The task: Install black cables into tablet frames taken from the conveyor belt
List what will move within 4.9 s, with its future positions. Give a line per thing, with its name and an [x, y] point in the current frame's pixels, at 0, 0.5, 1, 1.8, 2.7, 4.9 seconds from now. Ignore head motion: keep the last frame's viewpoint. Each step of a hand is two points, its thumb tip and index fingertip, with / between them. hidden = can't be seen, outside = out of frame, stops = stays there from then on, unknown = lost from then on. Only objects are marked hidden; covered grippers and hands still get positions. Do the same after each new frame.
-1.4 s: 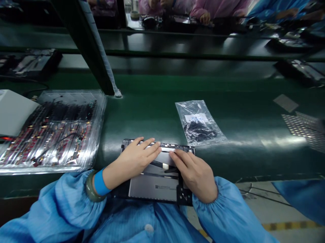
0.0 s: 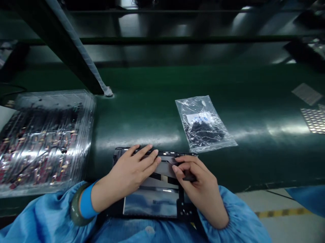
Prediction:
black tablet frame with silver interior: [151, 184] [151, 184] [152, 185] [155, 200] [84, 158] [254, 52]
black foam sheet: hidden hidden hidden hidden [161, 241] [243, 65]
black tweezers: [187, 177] [185, 170] [181, 169] [171, 189] [206, 209] hidden
left hand: [147, 168]/[159, 159] [147, 168]/[159, 159] [146, 166]/[159, 160] [150, 158]/[153, 150] [138, 147]/[137, 173] [109, 138]/[108, 133]
right hand: [177, 169]/[178, 174] [179, 162]/[180, 167] [179, 163]/[177, 161] [172, 177]/[166, 166] [193, 211]/[182, 173] [267, 64]/[256, 70]

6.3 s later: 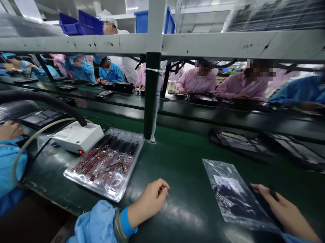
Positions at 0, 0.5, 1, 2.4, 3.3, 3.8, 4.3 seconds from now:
black tweezers: [273, 194] [226, 201] [176, 209] [176, 215] [174, 211] [244, 227] outside
thin black cable: hidden hidden hidden [175, 189] [172, 195] [172, 194] [167, 188]
left hand: [166, 189]/[169, 191] [168, 201]/[172, 200] [167, 210]/[172, 210] [174, 198]/[173, 201] [168, 208]/[174, 210] [171, 204]/[171, 204] [172, 196]/[168, 194]

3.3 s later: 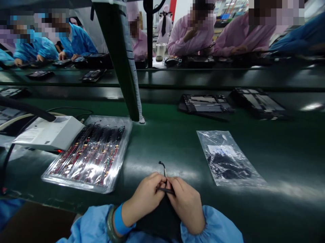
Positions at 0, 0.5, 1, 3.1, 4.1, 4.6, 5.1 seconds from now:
black tweezers: [167, 191] [236, 198] outside [186, 210] [281, 201] [268, 199] [284, 205]
thin black cable: [165, 175] [164, 175] [159, 171] [43, 192] [146, 172] stops
left hand: [161, 188]/[168, 189] [164, 185]/[165, 183] [163, 179]/[161, 176] [59, 186]/[63, 180] [154, 174]/[156, 165] [157, 174]/[157, 170] [159, 174]/[157, 171]
right hand: [169, 183]/[166, 185] [219, 181]/[217, 185] outside [173, 198]/[172, 192] [252, 183]/[257, 185] [245, 182]/[245, 181] [255, 184]/[258, 185]

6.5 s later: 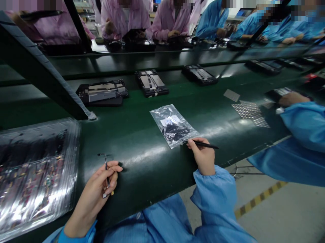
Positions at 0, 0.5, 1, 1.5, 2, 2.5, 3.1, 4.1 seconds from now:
black tweezers: [202, 144] [204, 144] [206, 145] [205, 151] [204, 150] [167, 158] [145, 161] [151, 164]
thin black cable: [106, 170] [107, 170] [107, 170] [106, 170] [107, 170] [128, 172] [123, 172] [121, 171]
left hand: [117, 167]/[120, 166] [117, 166]/[120, 166] [118, 166]/[120, 166] [118, 166]/[120, 165] [118, 167]/[121, 166] [139, 175]/[141, 165] [137, 174]/[135, 173] [132, 172]/[133, 168]
right hand: [189, 139]/[192, 140] [189, 139]/[193, 140] [192, 139]/[195, 140] [191, 145]/[194, 146] [189, 145]/[193, 146] [155, 159]/[158, 160] [138, 158]/[143, 164] [149, 159]/[151, 164]

